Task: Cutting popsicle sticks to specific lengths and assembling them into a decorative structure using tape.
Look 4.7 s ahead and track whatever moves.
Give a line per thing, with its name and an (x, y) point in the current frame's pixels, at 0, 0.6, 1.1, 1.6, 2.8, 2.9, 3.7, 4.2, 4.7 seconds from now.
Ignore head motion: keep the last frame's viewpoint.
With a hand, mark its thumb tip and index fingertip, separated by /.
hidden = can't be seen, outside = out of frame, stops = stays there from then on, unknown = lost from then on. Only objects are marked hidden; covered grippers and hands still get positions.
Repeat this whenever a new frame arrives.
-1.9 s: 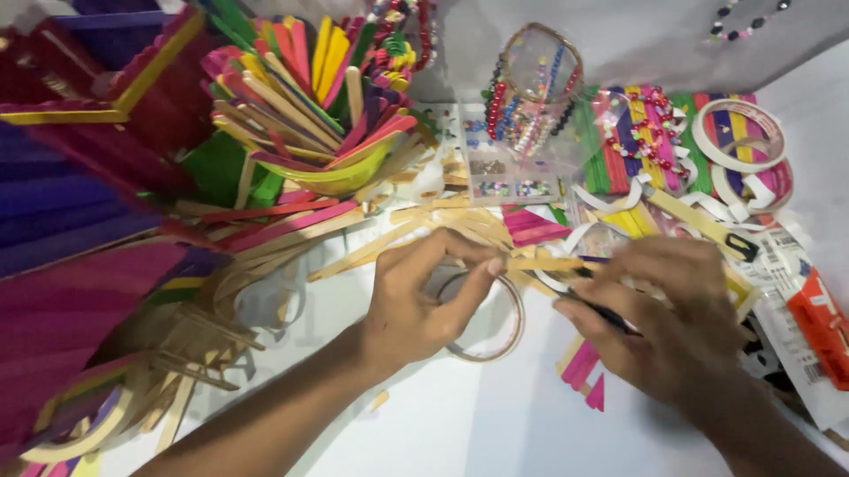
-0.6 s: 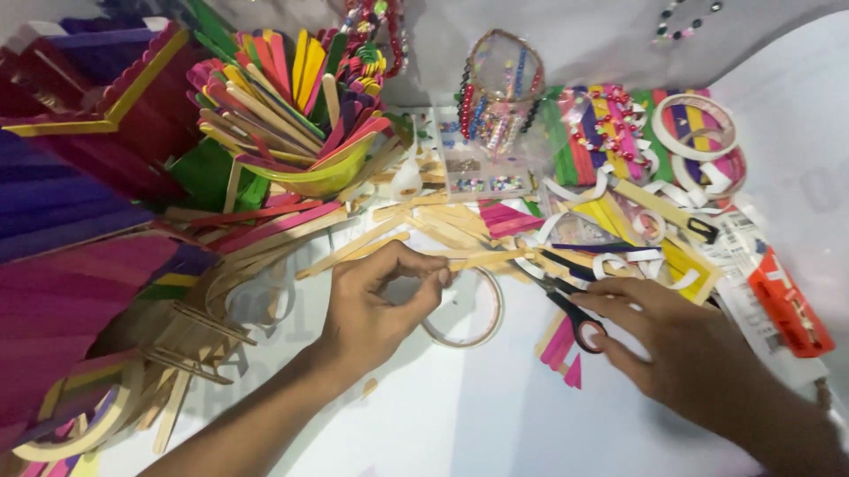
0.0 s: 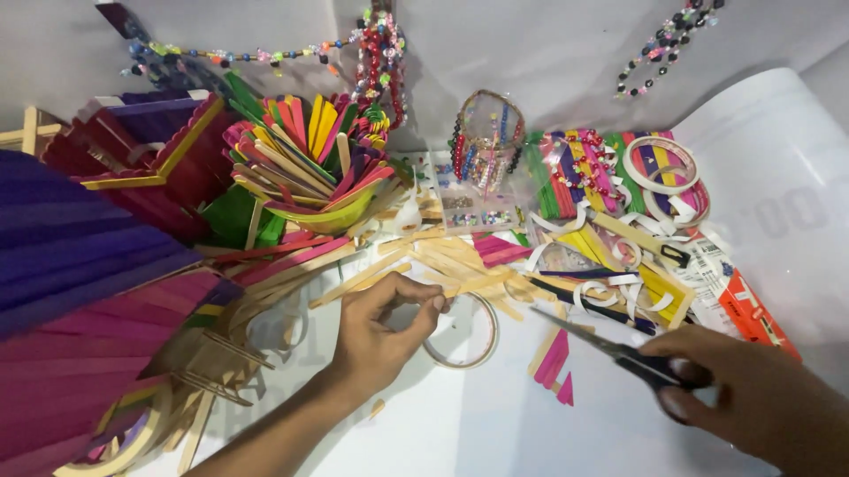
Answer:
black-handled scissors: (626, 355) (511, 389) (502, 383) (513, 375) (514, 377) (512, 376) (516, 377) (513, 375) (522, 383)
plain wooden popsicle stick: (475, 285) (508, 308) (509, 313) (513, 301) (505, 301) (507, 302) (507, 302) (506, 304) (512, 316)
left hand: (438, 301)/(437, 300) (461, 334)/(454, 330) (468, 344)/(459, 346) (481, 339)/(481, 339) (482, 341)/(477, 344) (483, 341)/(481, 341) (483, 342)/(486, 334) (477, 344)/(482, 339) (489, 356)/(487, 356)
right hand: (672, 398)/(644, 361) (509, 464)/(492, 392) (479, 438)/(480, 378) (495, 435)/(493, 373) (511, 450)/(492, 388) (513, 448)/(491, 386) (513, 448)/(497, 407) (502, 447)/(494, 394) (519, 381)/(497, 383)

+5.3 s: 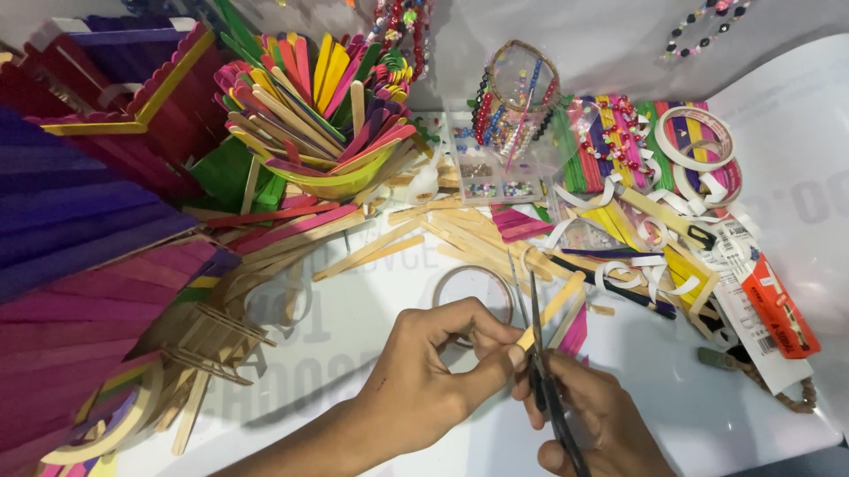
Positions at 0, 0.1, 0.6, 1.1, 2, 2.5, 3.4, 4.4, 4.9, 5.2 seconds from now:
black-handled scissors: (540, 371) (540, 371) (543, 374) (541, 376) (536, 367) (678, 346) (676, 350) (660, 332) stops
small cut piece of wooden stick: hidden hidden hidden hidden (527, 342) (480, 297) hidden (474, 335) stops
left hand: (523, 350)/(520, 359) (523, 351)/(521, 353) (528, 359)/(522, 364) (525, 353)/(525, 355) (519, 352)/(514, 354) (465, 310)/(472, 298) (459, 307)/(464, 300) (442, 271)/(445, 272) (471, 343)/(474, 350) (481, 336)/(493, 337)
right hand: (536, 374)/(510, 369) (537, 370)/(509, 369) (543, 442)/(509, 361) (538, 448)/(510, 360) (543, 367)/(517, 391) (649, 393)/(667, 328) (647, 399)/(672, 339) (636, 343)/(618, 311) (445, 227)/(441, 209) (434, 219)/(448, 219)

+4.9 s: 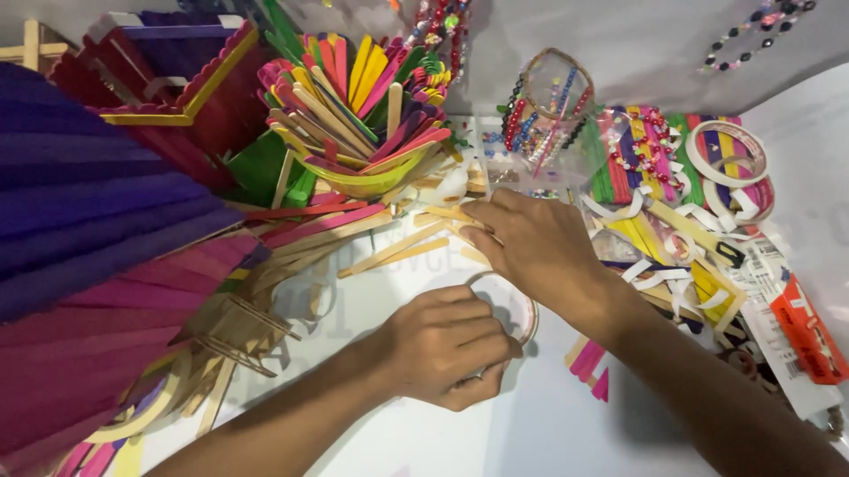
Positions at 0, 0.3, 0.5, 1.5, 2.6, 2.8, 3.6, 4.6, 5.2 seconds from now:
plain wooden popsicle stick: (448, 213) (442, 218) (440, 218) (501, 269) (503, 273) (502, 275) (509, 295) (518, 296) (521, 302)
left hand: (499, 348)/(501, 355) (510, 342)/(522, 343) (511, 346)/(529, 348) (488, 272)/(485, 260) (488, 279)/(481, 270) (489, 280)/(484, 271) (511, 307)/(511, 288) (505, 306)/(507, 292) (496, 298)/(513, 300)
right hand: (471, 231)/(467, 213) (461, 223)/(475, 223) (457, 225)/(458, 222) (515, 287)/(516, 272) (513, 289)/(522, 286) (511, 292)/(519, 280) (524, 300)/(532, 301) (530, 303)/(529, 288) (533, 312)/(527, 298)

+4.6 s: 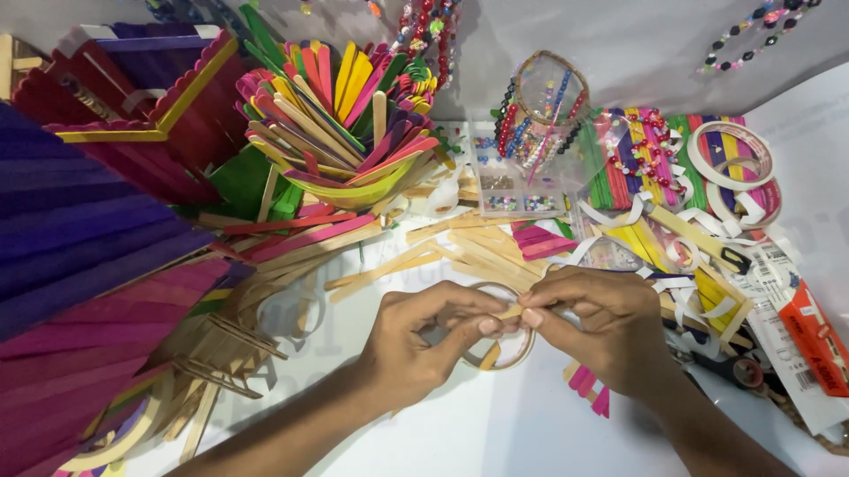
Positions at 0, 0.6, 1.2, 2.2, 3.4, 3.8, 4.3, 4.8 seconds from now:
black-handled scissors: (706, 362) (706, 362) (706, 362) (682, 359) (789, 378) (707, 390) (552, 367) (534, 355)
plain wooden popsicle stick: (509, 313) (512, 319) (512, 320) (500, 282) (496, 277) (503, 282) (511, 303) (506, 311)
left hand: (494, 325)/(498, 308) (486, 316)/(504, 317) (503, 332)/(501, 315) (478, 300)/(480, 296) (479, 293)/(480, 292) (483, 304)/(483, 299) (492, 322)/(489, 319) (498, 325)/(501, 313)
right hand: (523, 318)/(521, 304) (526, 328)/(519, 314) (515, 327)/(516, 319) (711, 419)/(689, 359) (801, 451)/(802, 355) (689, 431)/(677, 348) (546, 468)/(537, 366) (544, 434)/(499, 336)

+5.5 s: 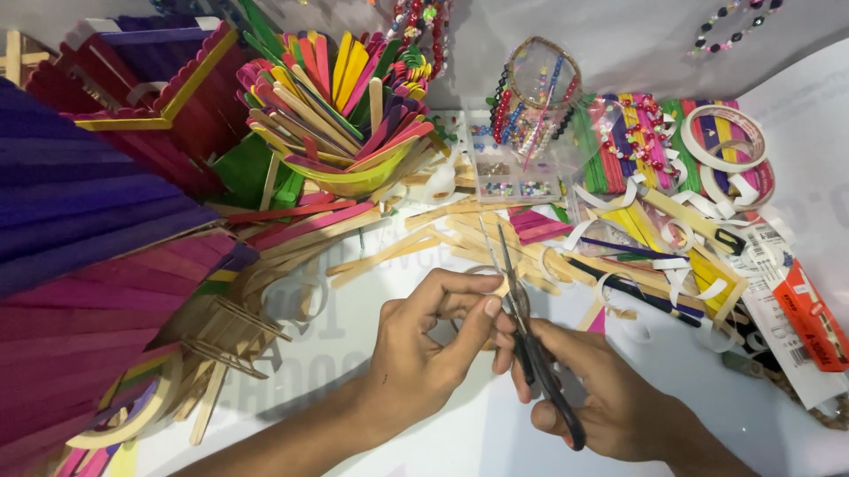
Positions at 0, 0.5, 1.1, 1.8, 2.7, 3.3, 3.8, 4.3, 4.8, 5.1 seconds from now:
black-handled scissors: (524, 334) (522, 343) (520, 344) (528, 344) (533, 343) (698, 319) (704, 302) stops
plain wooden popsicle stick: (501, 289) (501, 295) (504, 301) (514, 314) (523, 323) hidden hidden hidden hidden hidden
thin roll of tape: (488, 306) (488, 306) (488, 306) (488, 306) (488, 306) (488, 306) (488, 306) (488, 306) (478, 316) (456, 326)
left hand: (491, 307)/(497, 288) (489, 313)/(490, 300) (495, 322)/(494, 304) (505, 336)/(505, 323) (509, 343)/(512, 329) (475, 289)/(495, 264) (495, 313)/(506, 283) (477, 285)/(480, 283) (499, 322)/(480, 326) (485, 305)/(481, 311)
right hand: (523, 398)/(494, 327) (511, 410)/(495, 342) (503, 420)/(498, 341) (528, 441)/(505, 357) (515, 438)/(513, 358) (686, 362)/(691, 308) (585, 328)/(576, 276) (538, 304)/(549, 295) (541, 283)/(536, 261) (582, 260)/(579, 251)

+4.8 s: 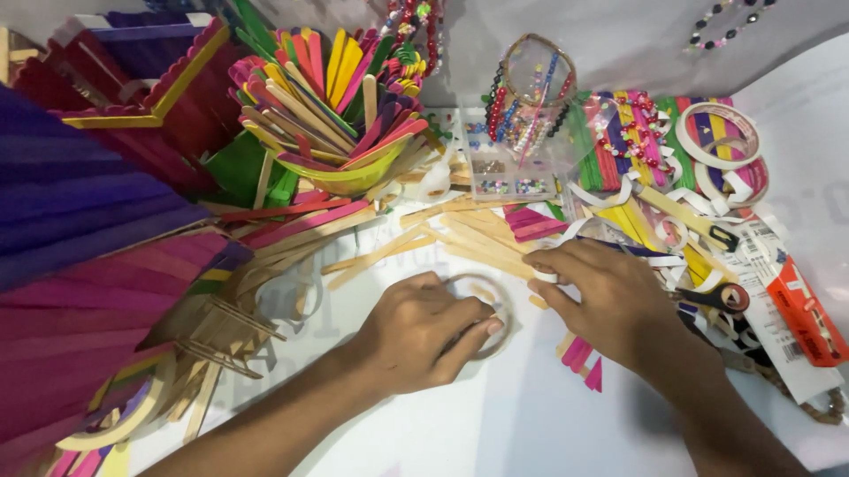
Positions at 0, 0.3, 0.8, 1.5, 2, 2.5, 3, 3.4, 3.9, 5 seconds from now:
black-handled scissors: (690, 299) (690, 299) (690, 299) (690, 299) (677, 311) (688, 310) (793, 352) (785, 320) (548, 377) (531, 363)
plain wooden popsicle stick: hidden hidden (501, 255) (471, 297) (459, 309) (454, 307) (471, 281) (476, 287) (487, 341) (498, 339)
thin roll of tape: (472, 315) (451, 326) stops
left hand: (493, 322)/(475, 326) (480, 305)/(476, 311) (463, 277)/(478, 241) (470, 288)/(487, 292) (464, 273)/(482, 251) (451, 265)/(481, 264) (474, 281)/(476, 287) (475, 288)/(473, 296) (494, 327)/(488, 336) (501, 338)/(488, 344)
right hand: (537, 282)/(531, 260) (577, 259)/(573, 250) (530, 278)/(523, 265) (503, 342)/(498, 327) (692, 359)/(670, 300) (725, 344)/(690, 309) (824, 420)/(795, 331) (764, 388)/(784, 262) (540, 467)/(525, 366) (512, 451)/(517, 382)

